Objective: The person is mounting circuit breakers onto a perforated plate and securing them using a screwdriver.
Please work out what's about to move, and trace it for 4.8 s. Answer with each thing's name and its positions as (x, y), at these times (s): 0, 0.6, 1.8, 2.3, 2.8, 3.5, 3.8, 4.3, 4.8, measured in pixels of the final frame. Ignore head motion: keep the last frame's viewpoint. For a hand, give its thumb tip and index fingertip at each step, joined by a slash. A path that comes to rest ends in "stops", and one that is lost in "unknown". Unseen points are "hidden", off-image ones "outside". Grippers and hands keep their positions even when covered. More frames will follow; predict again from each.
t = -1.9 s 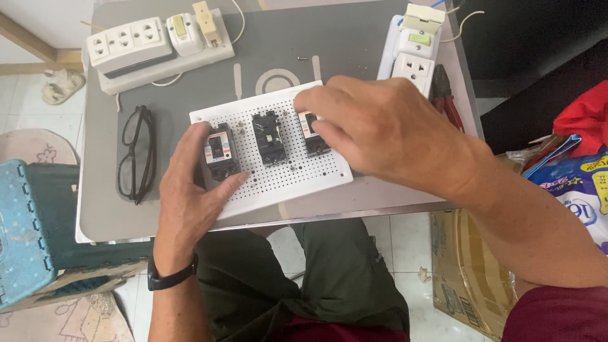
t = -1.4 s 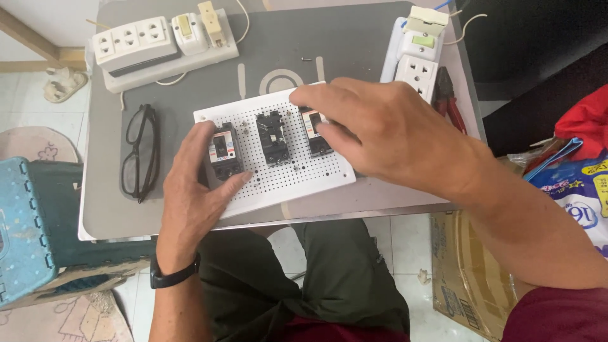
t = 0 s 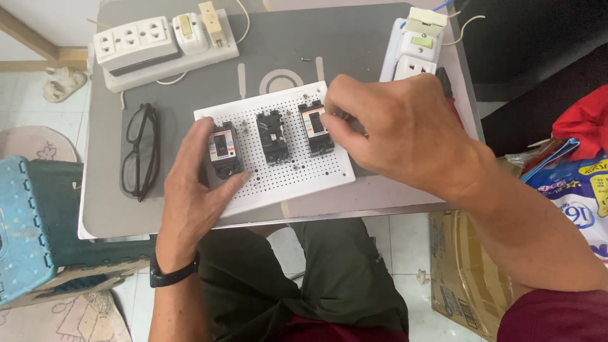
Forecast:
white perforated plate with circuit breakers: (275, 149) (275, 148) (275, 149) (274, 149) (275, 149) (277, 146) (266, 134) stops
left hand: (247, 176)/(210, 121) (248, 175)/(211, 122) (247, 175)/(211, 122) (248, 175)/(212, 121) (248, 177)/(211, 122) (249, 173)/(219, 123) (242, 164)/(199, 118) (236, 167)/(198, 117) (249, 168)/(201, 112)
right hand: (333, 107)/(351, 116) (340, 121)/(311, 102) (335, 126)/(319, 104) (336, 117)/(326, 103) (325, 111)/(327, 101) (336, 122)/(349, 115) (330, 103)/(342, 115) (309, 86)/(353, 96) (313, 88)/(336, 92)

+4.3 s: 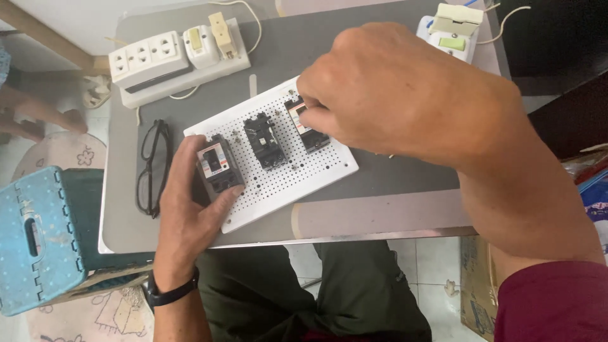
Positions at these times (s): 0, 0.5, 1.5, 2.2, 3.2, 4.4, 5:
white perforated plate with circuit breakers: (271, 152) (276, 154) (278, 160) stops
left hand: (239, 189)/(201, 138) (254, 188)/(204, 133) (253, 194)/(204, 130) (255, 193)/(215, 135) stops
right hand: (312, 107)/(361, 118) (317, 108)/(342, 113) (320, 128)/(340, 124) (326, 137)/(313, 140) (345, 137)/(345, 127) (354, 134)/(354, 144) (329, 149)/(377, 134)

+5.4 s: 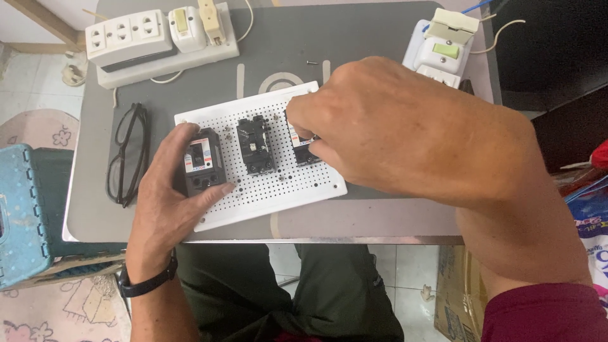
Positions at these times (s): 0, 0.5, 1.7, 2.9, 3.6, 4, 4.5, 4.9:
right hand: (320, 139)/(335, 134) (301, 134)/(348, 132) (307, 132)/(337, 135) (323, 135)/(311, 137) (315, 129)/(295, 124) (311, 147)/(307, 149) (297, 137)/(324, 134) (306, 135)/(305, 123)

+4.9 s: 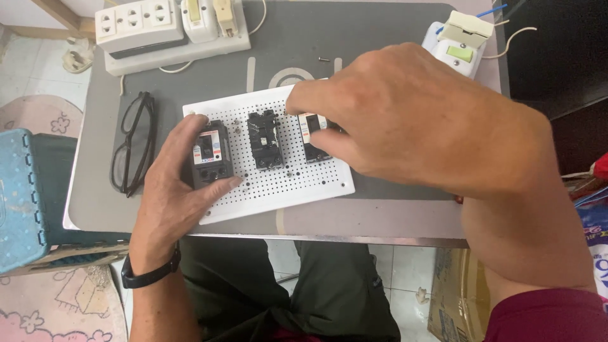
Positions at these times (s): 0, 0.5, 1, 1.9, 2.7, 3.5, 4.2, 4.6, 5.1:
white perforated plate with circuit breakers: (269, 151) (267, 151) (269, 150) (268, 151) (266, 153) (247, 164) (256, 159) (258, 157) (261, 159)
blue and black screwdriver: hidden hidden hidden hidden (359, 111) (355, 136) (329, 132) (348, 123) (331, 126)
left hand: (238, 181)/(203, 117) (236, 182)/(201, 117) (237, 182)/(202, 116) (238, 182)/(201, 117) (239, 179)/(208, 114) (227, 191)/(201, 121) (237, 183)/(207, 121) stops
right hand: (321, 131)/(320, 119) (337, 136)/(319, 136) (318, 134)/(354, 127) (322, 131)/(316, 123) (325, 99)/(344, 87) (341, 123)/(335, 112) (329, 130)/(301, 108) (335, 121)/(312, 91) (315, 113)/(287, 88)

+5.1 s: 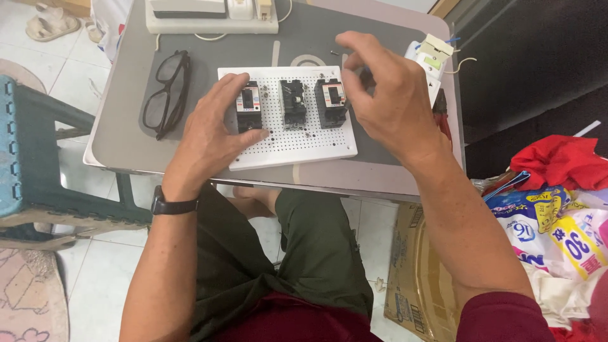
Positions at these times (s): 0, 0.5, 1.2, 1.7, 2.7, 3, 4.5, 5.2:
blue and black screwdriver: (366, 80) (369, 77) (377, 78) (374, 79) (369, 77) (373, 82) stops
right hand: (354, 70)/(341, 45) (366, 82)/(347, 43) (371, 89)/(354, 48) (361, 78)/(361, 63) (355, 81)/(354, 59) (354, 81)/(361, 61) (357, 87)/(357, 54) (361, 78)/(366, 64)

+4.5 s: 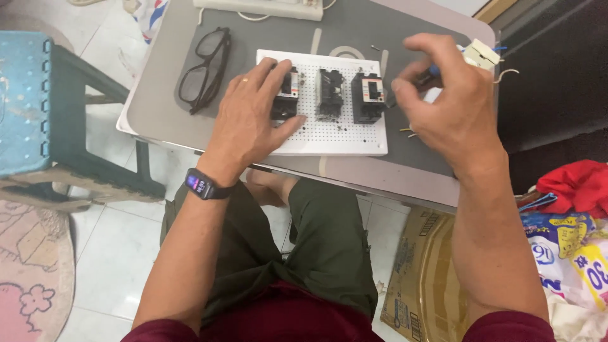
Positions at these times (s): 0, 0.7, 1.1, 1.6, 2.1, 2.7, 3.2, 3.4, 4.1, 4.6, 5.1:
right hand: (402, 82)/(409, 47) (407, 73)/(415, 59) (407, 70)/(408, 53) (414, 80)/(414, 56) (418, 81)/(415, 57) (400, 75)/(409, 48) (411, 83)/(399, 48) (409, 73)/(404, 43) (412, 81)/(406, 36) (413, 86)/(401, 52) (403, 82)/(405, 46)

